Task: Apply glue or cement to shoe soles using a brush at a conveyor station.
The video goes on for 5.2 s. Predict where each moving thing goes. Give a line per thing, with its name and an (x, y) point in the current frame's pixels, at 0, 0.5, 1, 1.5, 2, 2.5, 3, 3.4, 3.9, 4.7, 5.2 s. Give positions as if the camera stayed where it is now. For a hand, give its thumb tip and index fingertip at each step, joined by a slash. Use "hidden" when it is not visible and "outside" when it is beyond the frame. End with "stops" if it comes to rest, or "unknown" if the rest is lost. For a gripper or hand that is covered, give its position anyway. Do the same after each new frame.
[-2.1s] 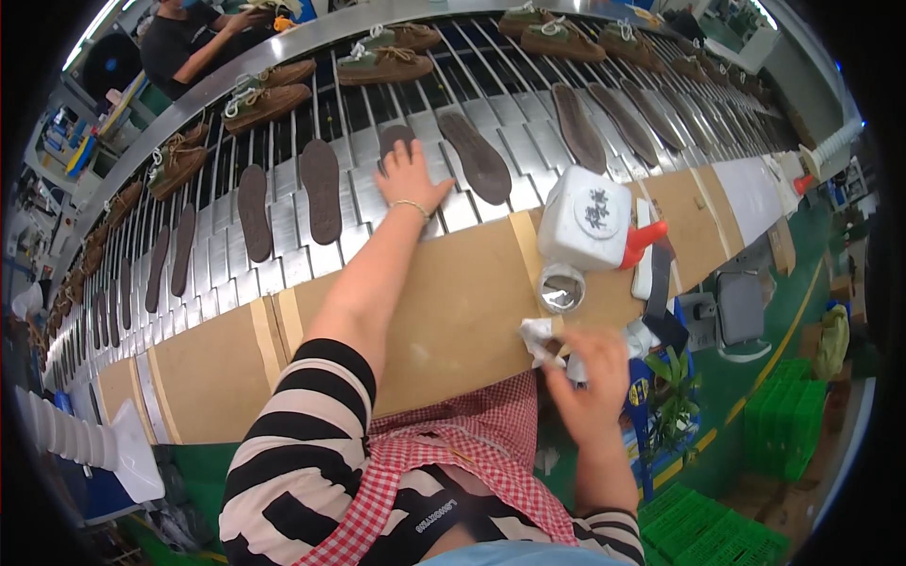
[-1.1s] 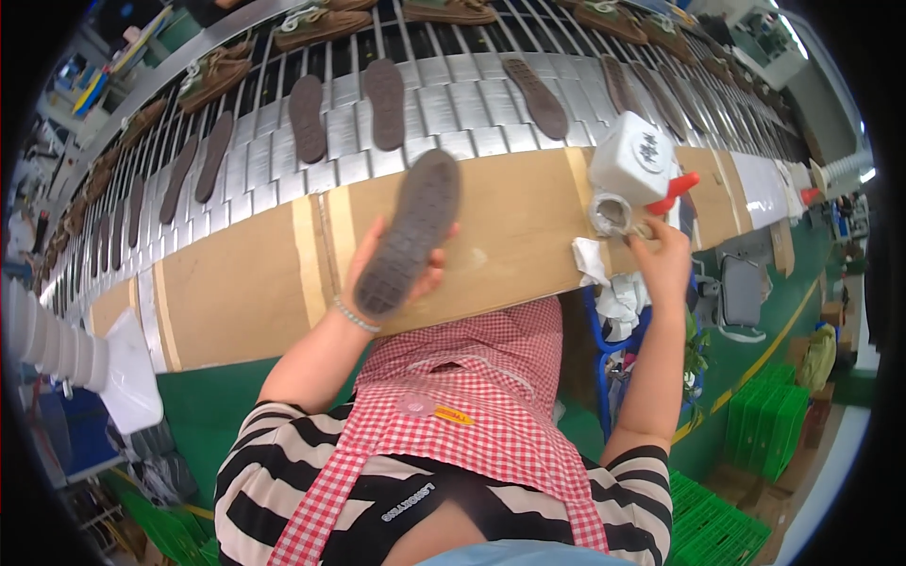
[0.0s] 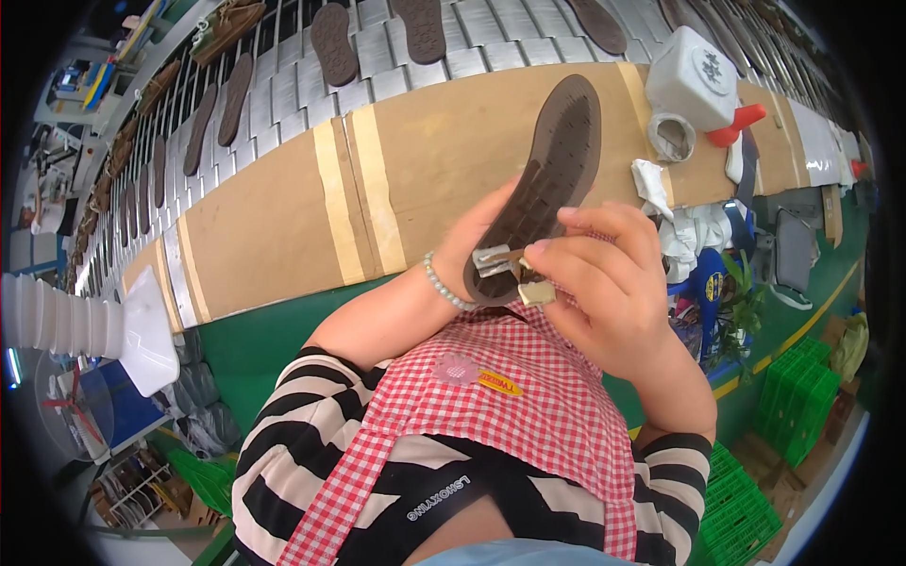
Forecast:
small glue brush with taped handle: (512, 265) (546, 270) (564, 262) (589, 245) (677, 171) (693, 153) (707, 164) (547, 203) (515, 268) (558, 273) (593, 235)
brown rubber shoe sole: (545, 184) (554, 204) (544, 181) (557, 191) (553, 190) (463, 147) (497, 170) (541, 183) (546, 189) (547, 177) (555, 187)
left hand: (523, 173)/(568, 178) (535, 187)/(585, 198) (516, 162)/(579, 162) (528, 179)/(589, 185) (522, 171)/(582, 178) (401, 118)/(449, 94) (468, 146)/(518, 133) (512, 167)/(563, 161) (527, 173)/(572, 170) (522, 154)/(582, 151) (526, 172)/(583, 163)
right hand: (558, 287)/(541, 254) (583, 316)/(562, 295) (578, 293)/(597, 245) (610, 273)/(627, 227) (686, 193)/(708, 160) (693, 161)/(707, 142) (713, 180)/(728, 156) (576, 234)/(575, 190) (551, 290)/(533, 261) (571, 304)/(591, 251) (604, 263)/(625, 218)

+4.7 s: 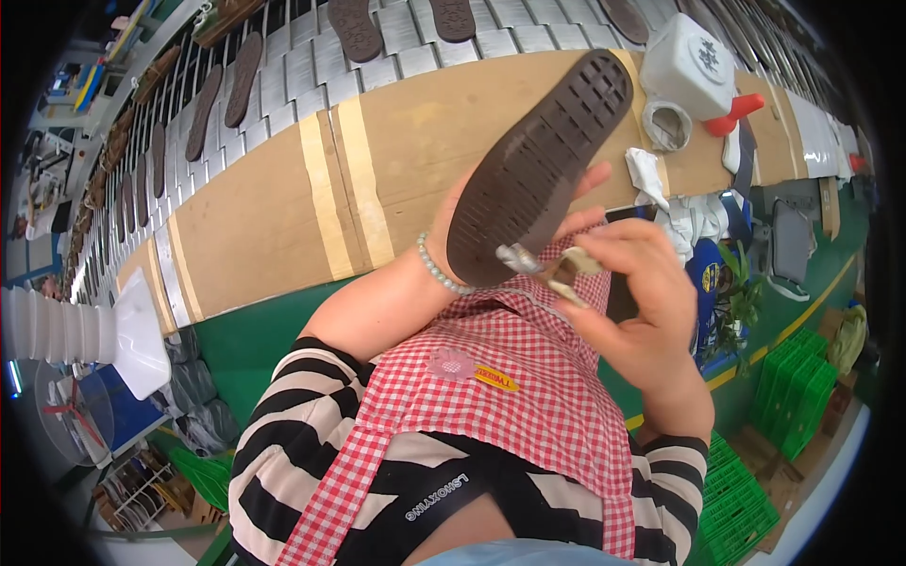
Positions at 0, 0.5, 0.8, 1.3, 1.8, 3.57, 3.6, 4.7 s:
small glue brush with taped handle: (549, 269) (587, 229) (621, 195) (595, 235) (665, 195) (510, 227) (501, 235) (518, 266)
brown rubber shoe sole: (538, 167) (547, 178) (548, 183) (539, 86) (569, 4) stops
brown rubber shoe sole: (452, 17) (452, 17) (452, 17) (452, 17) outside (486, 228) (485, 229) (489, 209)
left hand: (512, 143)/(576, 139) (516, 162)/(577, 152) (518, 167)/(577, 157) (485, 54)/(541, 60) (470, 19)/(438, 2) (467, 192)/(531, 198) (464, 194)/(526, 199) (494, 170)/(551, 178)
right hand: (564, 302)/(584, 246) (600, 258)/(621, 211) (632, 236)/(654, 191) (607, 267)/(640, 220) (665, 220)/(685, 181) (552, 253)/(537, 211) (547, 259)/(531, 218) (564, 295)/(547, 268)

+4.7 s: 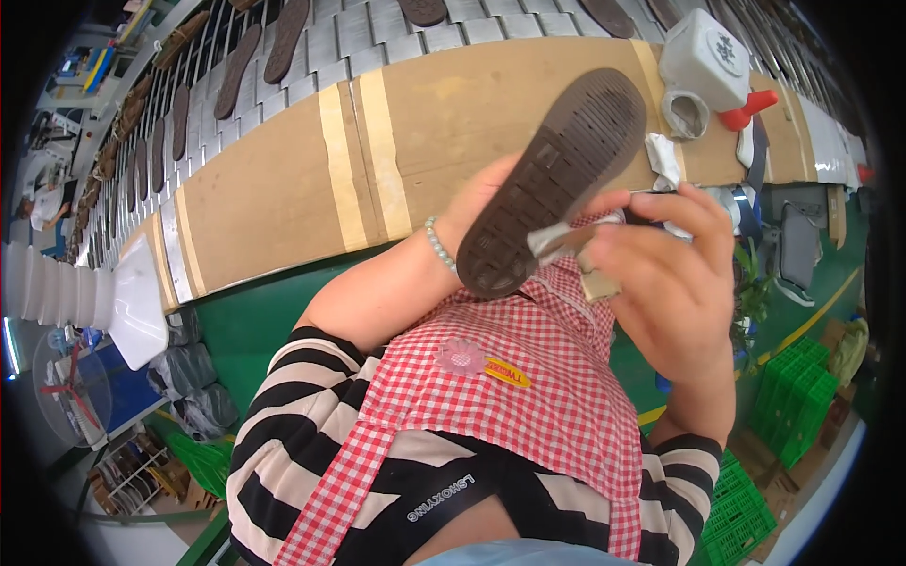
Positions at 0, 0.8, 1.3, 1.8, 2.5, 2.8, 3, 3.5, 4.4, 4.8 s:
small glue brush with taped handle: (573, 245) (600, 214) (669, 161) (715, 138) (698, 149) (556, 182) (523, 231) (521, 240) (571, 236) (617, 209)
brown rubber shoe sole: (552, 181) (555, 171) (565, 178) (442, 86) (509, 153) (549, 152) (553, 160) (555, 167) (542, 143) (559, 149)
left hand: (544, 148)/(601, 161) (526, 136)/(601, 143) (540, 150)/(604, 158) (375, 54)/(424, 20) (461, 121)/(536, 123) (525, 134)/(577, 121) (532, 136)/(580, 121) (525, 131)/(579, 140) (499, 107)/(582, 107) (498, 125)/(579, 130)
right hand: (616, 279)/(607, 247) (612, 249)/(642, 205) (673, 190)/(701, 156) (718, 149)/(733, 128) (702, 180)/(724, 138) (592, 216)/(593, 167) (571, 254)/(559, 216) (563, 270)/(549, 235) (594, 265)/(615, 224) (632, 237)/(661, 191)

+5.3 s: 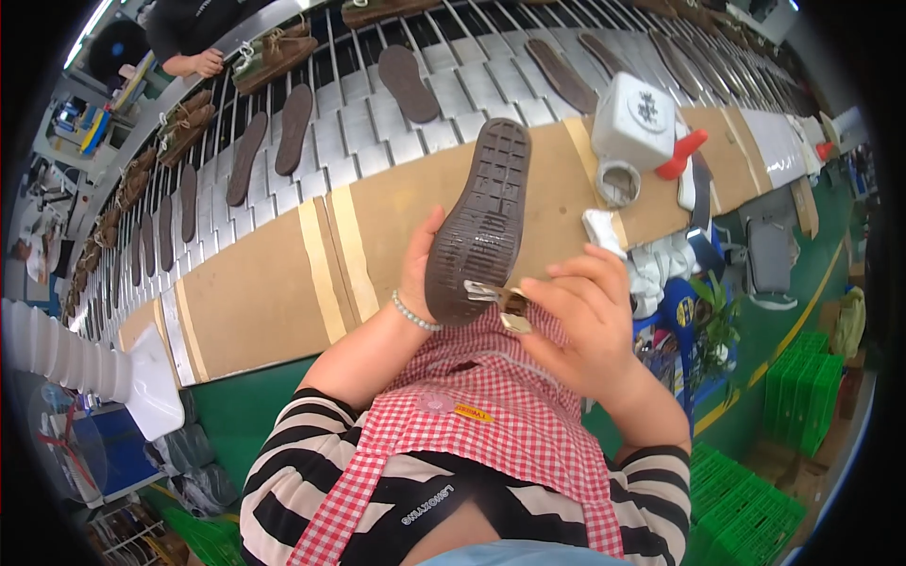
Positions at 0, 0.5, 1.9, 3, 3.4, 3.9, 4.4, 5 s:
small glue brush with taped handle: (501, 301) (566, 262) (646, 195) (455, 320) (473, 322) (487, 319) (528, 273) (577, 213)
brown rubber shoe sole: (480, 222) (501, 93) stops
brown rubber shoe sole: (408, 83) (408, 83) (444, 233) (483, 244) (486, 259) (471, 238) (482, 244) (483, 256)
left hand: (437, 209)/(497, 205) (443, 81)/(427, 75) (420, 221)/(464, 208) (469, 231)/(503, 229) (470, 244)/(510, 242) (453, 216)/(504, 204) (460, 230)/(512, 221) (462, 253)/(517, 249)
right hand: (524, 329)/(518, 292) (577, 285)/(588, 243) (653, 212)/(667, 177) (495, 335)/(471, 308) (514, 355)/(491, 337) (507, 345)/(519, 295) (552, 293)/(564, 251) (593, 230)/(605, 192)

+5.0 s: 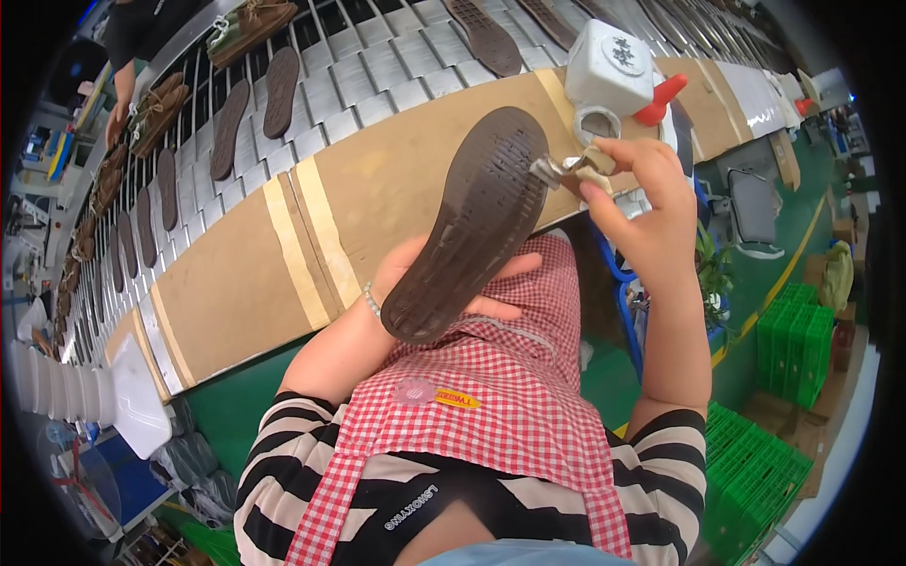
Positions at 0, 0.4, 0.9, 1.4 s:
small glue brush with taped handle: (573, 171) (627, 135) (618, 139) (597, 162)
brown rubber shoe sole: (469, 224) (382, 158) (391, 233) (420, 212)
left hand: (445, 222)/(506, 213) (331, 136)/(367, 97) (303, 204)/(380, 180) (383, 188)/(440, 165)
right hand: (592, 190)/(604, 148) (636, 148)/(649, 122) (620, 146)/(629, 123) (614, 186)/(624, 135)

